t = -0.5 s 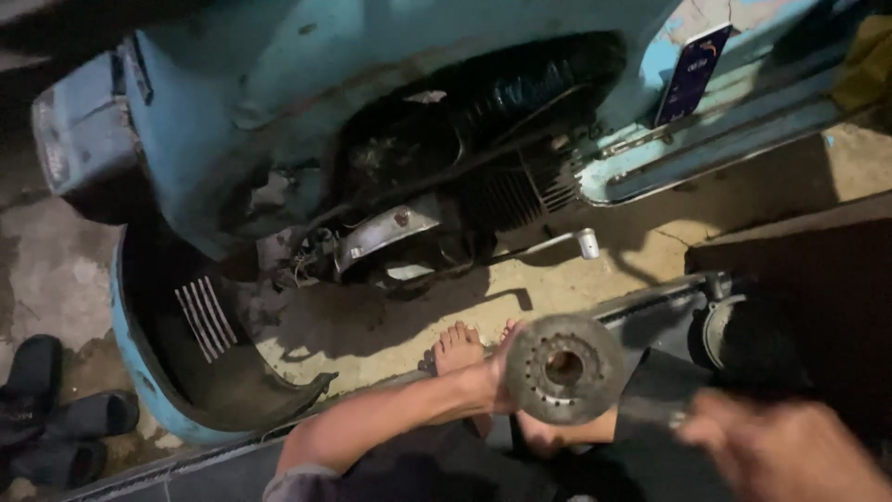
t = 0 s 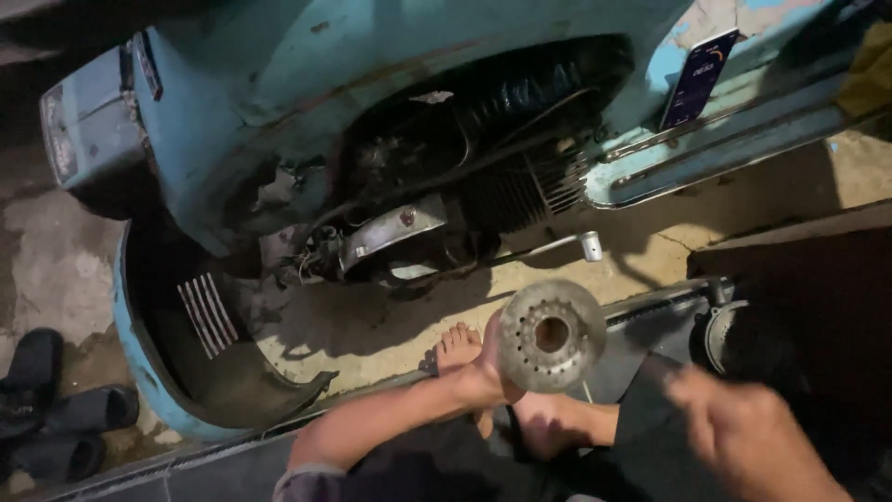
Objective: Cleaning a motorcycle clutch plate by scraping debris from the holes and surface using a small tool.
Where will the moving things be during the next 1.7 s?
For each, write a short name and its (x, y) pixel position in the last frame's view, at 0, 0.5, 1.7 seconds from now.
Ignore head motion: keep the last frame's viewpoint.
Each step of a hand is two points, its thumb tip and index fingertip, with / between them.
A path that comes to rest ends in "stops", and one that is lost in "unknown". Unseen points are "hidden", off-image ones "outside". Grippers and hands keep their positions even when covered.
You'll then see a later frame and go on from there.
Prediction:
round metal clutch plate: (552, 336) (536, 316) (572, 342)
small metal scraping tool: (663, 374) (604, 340) hidden
left hand: (546, 328)/(524, 273) (550, 325)/(525, 270) (573, 326)/(568, 322)
right hand: (680, 403)/(682, 414) (631, 404)/(620, 413) (633, 413)/(616, 420)

